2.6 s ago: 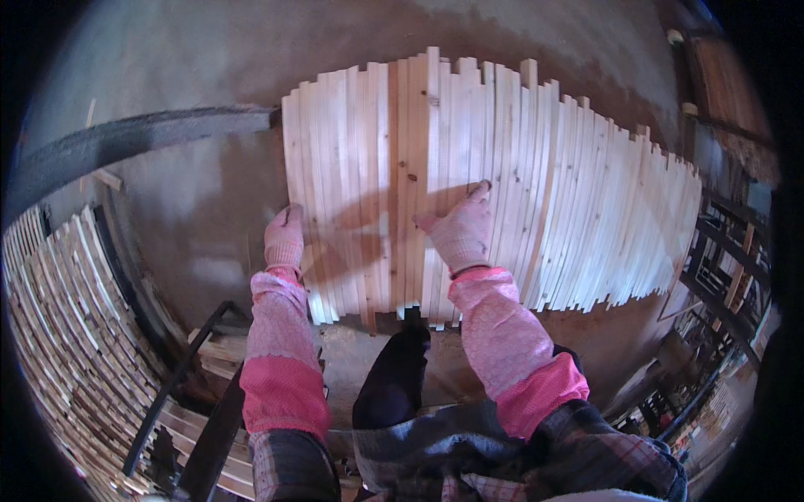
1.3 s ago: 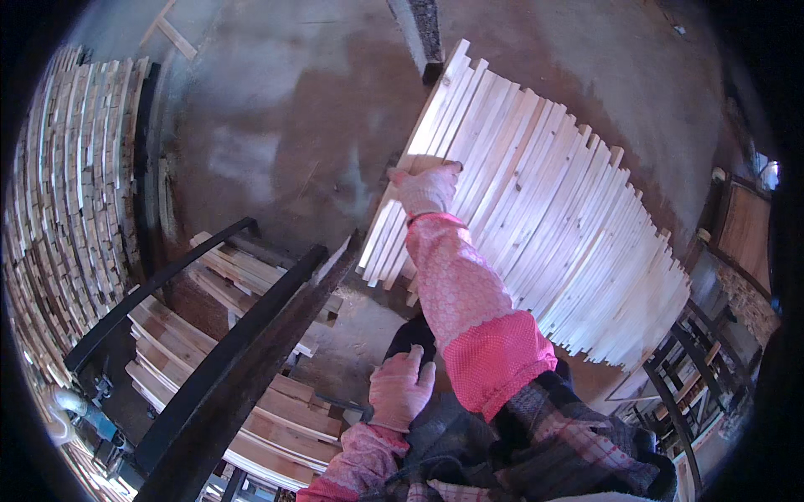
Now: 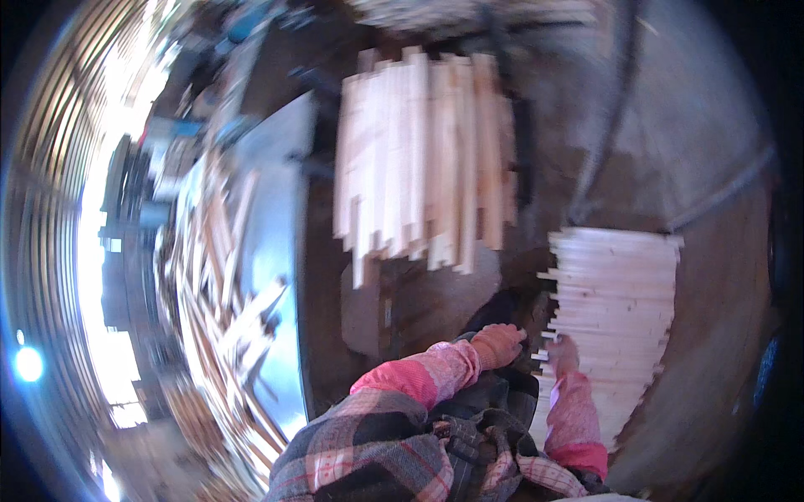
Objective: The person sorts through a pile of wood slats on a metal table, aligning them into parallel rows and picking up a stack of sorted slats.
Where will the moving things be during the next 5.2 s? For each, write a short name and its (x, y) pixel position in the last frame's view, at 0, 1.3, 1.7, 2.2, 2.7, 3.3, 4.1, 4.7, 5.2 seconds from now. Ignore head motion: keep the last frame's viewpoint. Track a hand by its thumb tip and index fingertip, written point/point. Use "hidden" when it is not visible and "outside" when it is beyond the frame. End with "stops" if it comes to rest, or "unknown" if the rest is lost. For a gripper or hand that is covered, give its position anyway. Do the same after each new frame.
pale knotty wood slat: hidden (224, 391) (244, 405) (260, 406) (253, 409) (285, 441) (272, 440) (286, 456) (274, 453)
long pale wood slat: hidden (214, 339) (226, 382) (237, 376) (237, 384) stops
pale flat wood slat: hidden (204, 414) (204, 414) (204, 414) (226, 416) (270, 442) (271, 435) (288, 444) (286, 439)
left hand: (518, 348)/(518, 338) (278, 419)/(273, 421) (284, 394)/(287, 400) (305, 390)/(305, 389) (281, 386)/(285, 381) (335, 447)/(340, 439) (318, 436)/(315, 439) (323, 449)/(317, 449) (319, 447)/(303, 447)
right hand: (546, 343)/(556, 339) (256, 321)/(252, 302) (264, 369)/(251, 345) (278, 353)/(260, 331) (269, 379)/(276, 370) (335, 446)/(326, 420) (311, 436)/(312, 429) (303, 387)/(300, 369) (287, 398)/(285, 386)

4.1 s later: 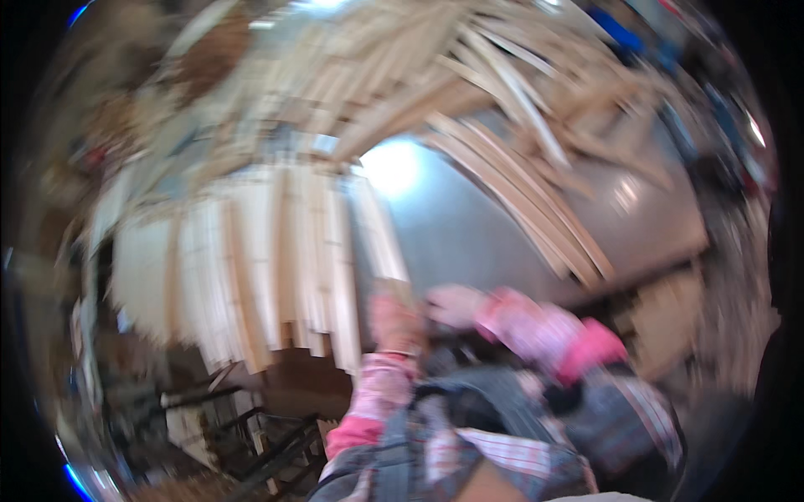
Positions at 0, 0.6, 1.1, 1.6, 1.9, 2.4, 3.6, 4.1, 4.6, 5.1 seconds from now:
pale knotty wood slat: (374, 238) (344, 261) (355, 253) stops
long pale wood slat: (528, 195) (528, 195) (528, 195) (528, 195) (493, 215) (492, 217) (388, 257) stops
pale flat wood slat: (388, 236) (361, 254) (373, 253) stops
light wood slat: (505, 203) (491, 226) (511, 210) (511, 210) (511, 210) (511, 210) (454, 194) (404, 262) stops
tan knotty wood slat: (508, 179) (508, 179) (508, 179) (508, 179) (508, 179) (508, 179) (508, 179) (508, 179) (437, 202) (408, 250)
left hand: (417, 309)/(391, 295) (380, 312)/(367, 298) (384, 308)/(362, 278) (381, 306)/(360, 277) (382, 306)/(361, 278) (385, 305)/(363, 278) (398, 302)/(376, 270) (406, 288)/(378, 260) (407, 291)/(385, 263) (411, 285)/(383, 261)
right hand: (434, 313)/(430, 301) (550, 316)/(550, 294) (508, 282)/(512, 268) (577, 266)/(584, 251) (535, 293)/(548, 241) (520, 280)/(538, 243) (465, 261)/(485, 228) (418, 321)/(428, 315) (488, 253)/(495, 237) (419, 259)/(423, 250)

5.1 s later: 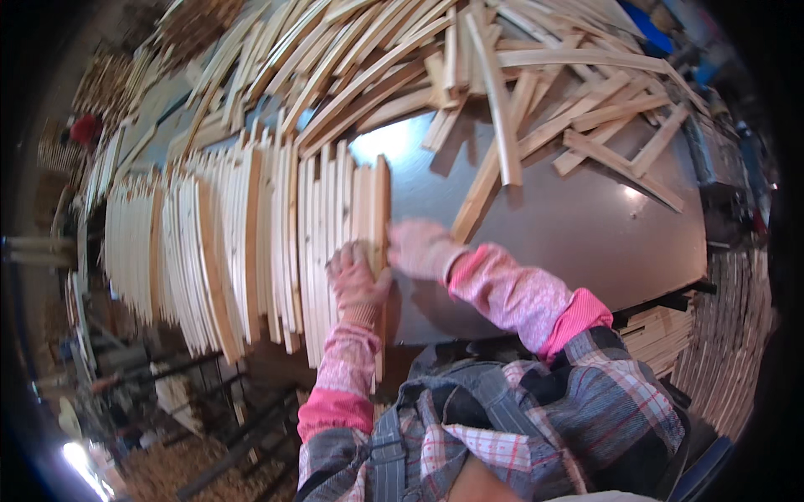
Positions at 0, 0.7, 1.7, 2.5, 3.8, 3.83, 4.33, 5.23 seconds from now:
tan knotty wood slat: (381, 251) (405, 231) (405, 231) (405, 231) hidden hidden hidden hidden
wide pine slat: hidden (498, 75) (545, 125) (630, 202) stops
straight pine slat: (492, 163) (492, 163) (492, 163) (563, 197) hidden hidden hidden hidden
narrow wood slat: hidden hidden (388, 65) (427, 7) (548, 131) (560, 138) (497, 146) (472, 204)
pair of wood slats: (661, 139) (661, 139) (661, 139) (661, 139) (661, 139) (661, 139) (666, 151) (548, 201)
left hand: (386, 272)/(358, 244) (400, 141)/(379, 122) (355, 120)/(336, 95) (390, 38)/(386, 41) (527, 196)/(520, 188) (530, 201)/(522, 190) (487, 231)/(481, 217) (490, 230)/(485, 226)
right hand: (395, 249)/(402, 237) (535, 153)/(551, 126) (565, 153)/(549, 159) (589, 246)/(584, 235) (647, 339)/(650, 336) (655, 327)/(658, 321) (617, 160)/(641, 181) (541, 311)/(561, 280)

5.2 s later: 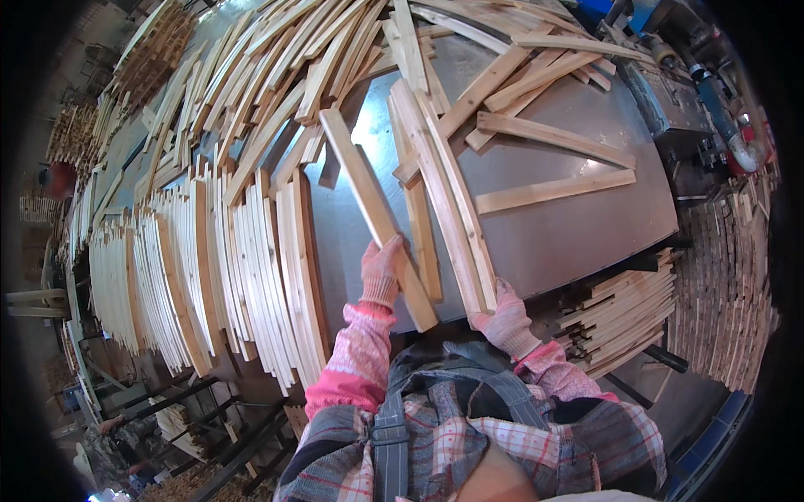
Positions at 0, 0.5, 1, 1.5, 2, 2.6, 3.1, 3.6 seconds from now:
narrow wood slat: (374, 213) (335, 255) (318, 229) (318, 229) (318, 229) hidden hidden hidden
pair of wood slats: (446, 195) (356, 257) (340, 229) (340, 229) (340, 229) hidden hidden hidden
slender pale wood slat: hidden hidden (466, 67) (466, 67) (542, 51) (537, 143) (578, 166) (600, 93)
knotty pine slat: hidden hidden hidden hidden (385, 95) (367, 105) (348, 121) (350, 137)
left hand: (397, 237)/(395, 233) (363, 301)/(339, 286) (344, 297)/(325, 270) (335, 296)/(320, 283) (404, 162)/(387, 166) (374, 168)/(373, 172) (338, 192)/(339, 192) (344, 211)/(349, 212)
right hand: (473, 315)/(495, 277) (384, 356)/(402, 323) (452, 190)/(470, 178) (495, 99)/(530, 102) (541, 113)/(539, 114) (541, 267)/(544, 252) (588, 273)/(598, 251) (609, 202)/(614, 196)

